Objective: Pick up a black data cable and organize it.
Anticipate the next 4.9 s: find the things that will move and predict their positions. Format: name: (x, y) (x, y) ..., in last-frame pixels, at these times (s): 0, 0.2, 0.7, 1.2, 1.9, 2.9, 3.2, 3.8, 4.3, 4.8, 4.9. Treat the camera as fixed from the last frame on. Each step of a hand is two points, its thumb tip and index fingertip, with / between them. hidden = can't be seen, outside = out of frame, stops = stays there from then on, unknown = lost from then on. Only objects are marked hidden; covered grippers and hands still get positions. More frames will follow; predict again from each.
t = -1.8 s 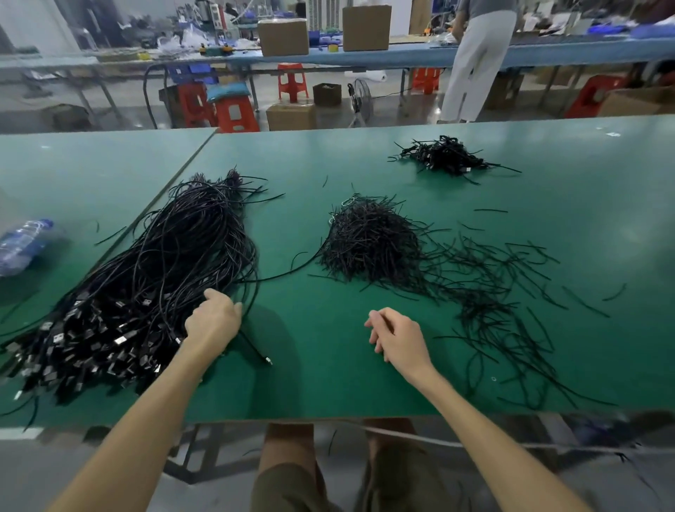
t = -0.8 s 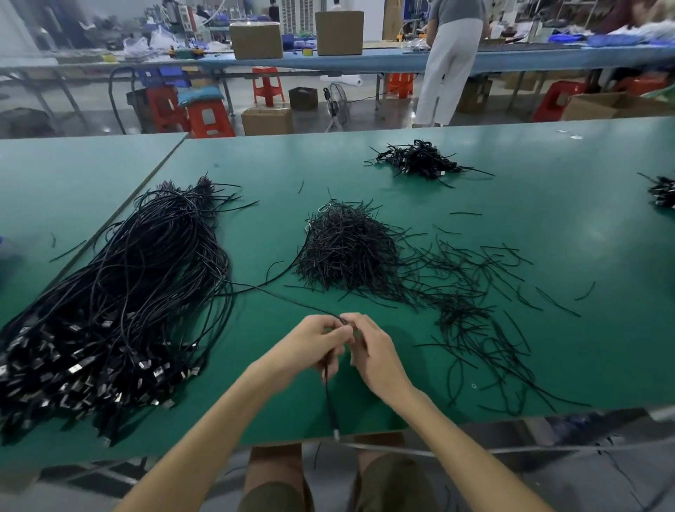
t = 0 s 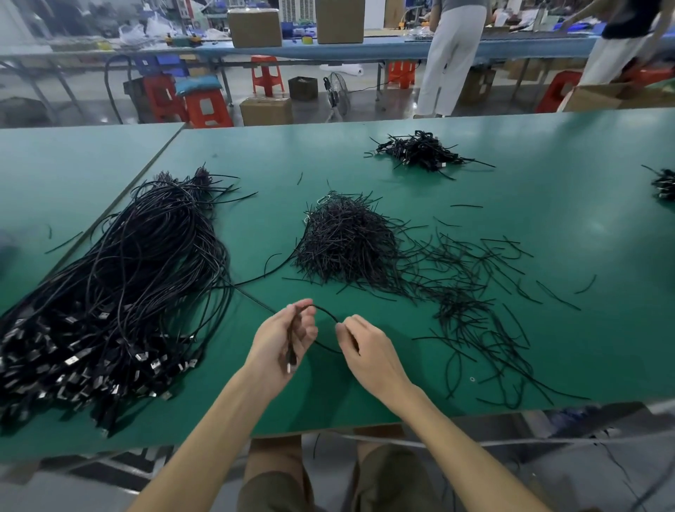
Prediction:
black USB data cable: (328, 314) (319, 309) (312, 322) (307, 325) (332, 324) (349, 332) (331, 328) (335, 341) (298, 337) (320, 341) (322, 350)
left hand: (293, 305)/(313, 306) (289, 296)/(298, 278) (259, 275)/(289, 285) (260, 260)/(282, 276) (332, 329)/(330, 336) (348, 336)/(362, 355) (331, 320)/(355, 334) (340, 337)/(346, 366) (276, 307)/(308, 309) (300, 318)/(307, 349) (317, 329)/(323, 355)
right hand: (339, 324)/(348, 347) (337, 324)/(349, 348) (330, 334)/(338, 351) (323, 342)/(330, 354) (349, 319)/(353, 349) (361, 307)/(381, 352) (339, 327)/(344, 360) (339, 300)/(354, 342) (314, 350)/(318, 374) (299, 384)/(309, 323) (313, 377)/(313, 319)

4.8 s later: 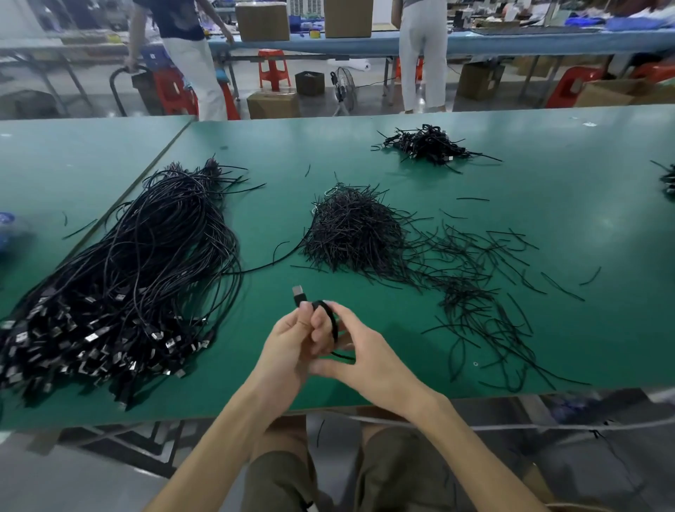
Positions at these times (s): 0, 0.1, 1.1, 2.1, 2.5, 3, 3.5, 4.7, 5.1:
black USB data cable: (330, 321) (331, 330) (332, 347) (322, 296) (311, 287) (313, 289) (328, 300) (350, 319) (347, 323)
black twist tie: hidden hidden hidden hidden hidden (384, 277) (322, 305) (343, 326) (340, 330)
left hand: (311, 299)/(318, 327) (328, 309)/(333, 334) (322, 336)/(326, 350) (313, 302)/(312, 322) (304, 291)/(311, 313) (306, 293)/(314, 316) (317, 300)/(316, 322) (339, 322)/(331, 343) (332, 319)/(331, 345)
right hand: (310, 361)/(319, 305) (322, 355)/(323, 301) (337, 357)/(337, 333) (348, 316)/(347, 280) (375, 272)/(387, 271) (388, 274)/(391, 278) (329, 314)/(332, 320) (340, 335)/(346, 332) (343, 336)/(341, 333)

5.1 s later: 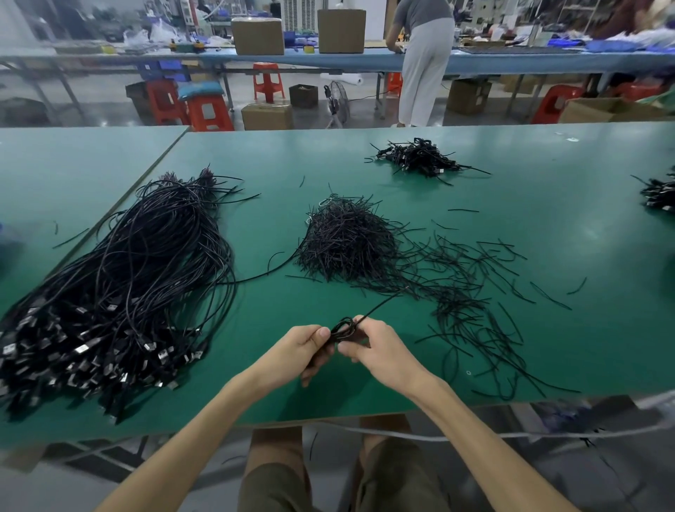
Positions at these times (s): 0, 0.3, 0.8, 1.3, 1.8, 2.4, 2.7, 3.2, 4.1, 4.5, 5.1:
black USB data cable: (342, 331) (333, 329) (332, 337) (334, 321) (330, 317) (331, 333) (320, 329) (335, 313) (339, 321) (333, 321) (371, 291)
black twist tie: (335, 338) (334, 334) (334, 333) (336, 322) (334, 317) (333, 333) (325, 326) (336, 321) (343, 318) (338, 318) (371, 294)
left hand: (327, 328)/(327, 353) (327, 326)/(331, 354) (319, 328)/(322, 320) (331, 323)/(323, 313) (332, 304)/(325, 318) (311, 324)/(327, 320) (326, 314)/(314, 334) (323, 315)/(338, 306) (325, 326)/(336, 306) (329, 300)/(318, 341) (297, 292)/(307, 315)
right hand: (338, 344)/(336, 341) (337, 340)/(338, 336) (342, 332)/(341, 330) (336, 329)/(336, 325) (341, 317)/(344, 318) (321, 335)/(332, 337) (329, 333)/(331, 335) (332, 328)/(328, 330) (353, 319)/(354, 316) (353, 313)/(354, 321) (371, 309)/(372, 298)

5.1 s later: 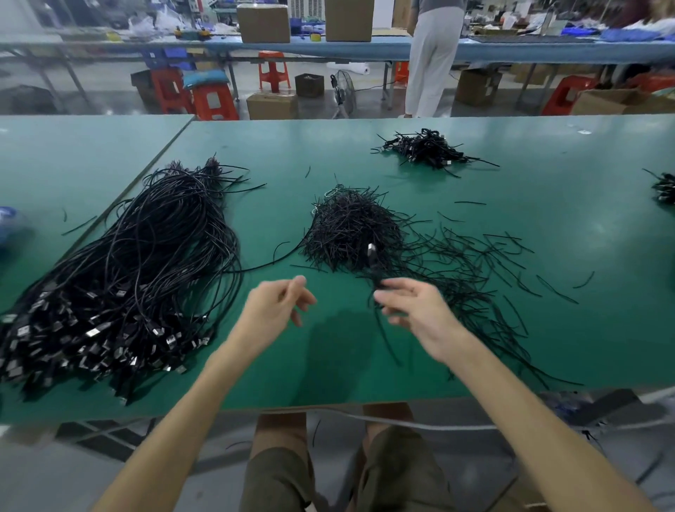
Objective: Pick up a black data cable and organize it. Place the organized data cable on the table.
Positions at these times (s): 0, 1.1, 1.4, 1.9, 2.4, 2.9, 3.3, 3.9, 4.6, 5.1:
black USB data cable: (377, 279) (457, 217) stops
black USB data cable: hidden (338, 319) (342, 315) (326, 338) (330, 335) (339, 335) (326, 307) (331, 338) (321, 353) (312, 321)
black twist tie: (377, 282) (457, 217) stops
left hand: (301, 280)/(312, 303) (330, 311)/(329, 304) (333, 307)/(343, 300) (320, 295)/(332, 309) (310, 275)/(324, 296) (344, 341)/(342, 349) (333, 313)/(353, 323) (340, 345)/(334, 358) (328, 336)/(311, 363) (311, 310)/(332, 308)
right hand: (376, 298)/(377, 287) (343, 324)/(342, 331) (331, 334)/(342, 358) (323, 356)/(339, 378) (334, 335)/(342, 374) (342, 317)/(360, 353) (335, 303)/(340, 340) (337, 322)/(356, 351) (330, 336)/(365, 361) (326, 306)/(332, 345)

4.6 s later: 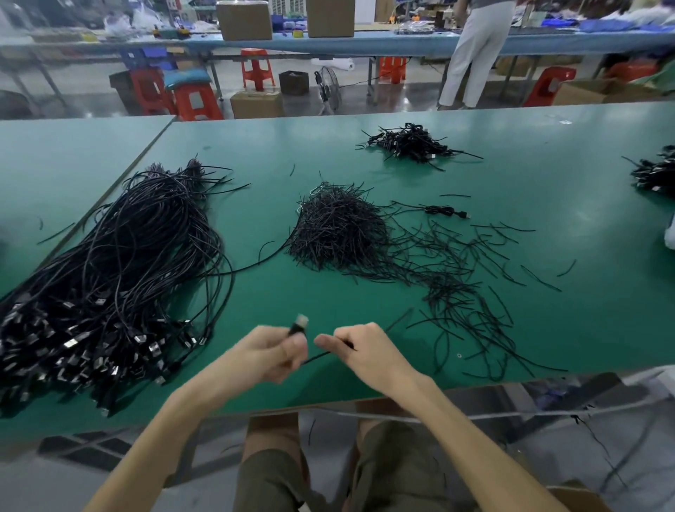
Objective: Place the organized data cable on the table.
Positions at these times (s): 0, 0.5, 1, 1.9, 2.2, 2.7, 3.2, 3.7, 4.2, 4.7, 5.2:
black USB data cable: (306, 354) (295, 321) (286, 324) (314, 333) (305, 335) (310, 338) (292, 288) (302, 291) (303, 293) (298, 291) (321, 304)
black twist tie: hidden hidden hidden hidden hidden hidden hidden hidden (399, 272) (349, 283) (316, 317)
left hand: (312, 336)/(295, 364) (295, 310)/(317, 307) (258, 291)/(272, 310) (316, 329)/(326, 333) (313, 333)/(307, 356) (309, 345)/(299, 355) (279, 292)/(287, 315) (290, 298)/(297, 320) (289, 299)/(299, 321) (286, 295)/(295, 318) (307, 303)/(307, 328)
right hand: (315, 335)/(352, 359) (309, 306)/(316, 345) (302, 343)/(313, 367) (311, 351)/(299, 329) (330, 348)/(311, 354) (335, 344)/(322, 349) (369, 268)/(372, 248) (391, 268)/(396, 274) (403, 268)/(404, 270) (347, 287)/(351, 289) (318, 317)/(323, 318)

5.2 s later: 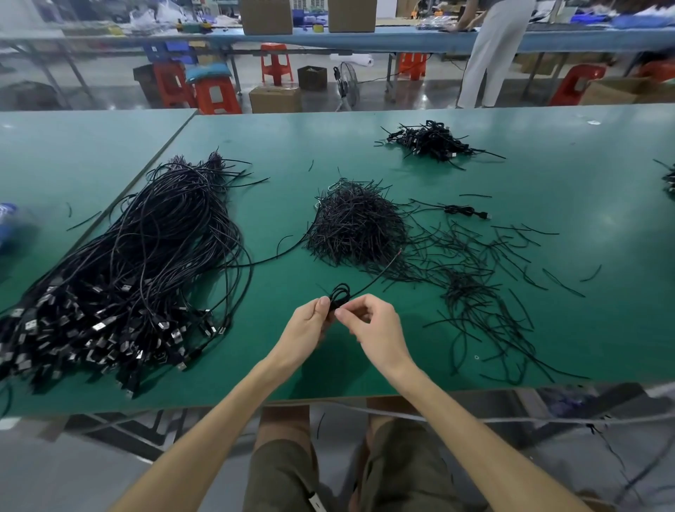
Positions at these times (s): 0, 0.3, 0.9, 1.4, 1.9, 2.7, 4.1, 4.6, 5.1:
black USB data cable: (339, 298) (340, 298) (342, 319) (338, 315) (341, 314) (340, 317) (336, 308) (338, 319) (344, 305)
black twist tie: (334, 310) (335, 314) (335, 327) (337, 324) (344, 320) (342, 316) (339, 316) (341, 319) (344, 309)
left hand: (325, 297)/(324, 321) (329, 297)/(329, 321) (336, 310)/(328, 338) (332, 309)/(331, 336) (336, 312)/(343, 342) (336, 314)/(356, 282) (333, 302)/(329, 282) (321, 316)/(347, 290) (338, 307)/(324, 307)
right hand: (336, 310)/(341, 312) (335, 317)/(343, 316) (337, 334)/(334, 316) (341, 325)/(338, 325) (349, 320)/(352, 325) (343, 323)/(343, 325) (338, 324)/(339, 327) (345, 322)/(343, 325) (340, 325)/(337, 327)

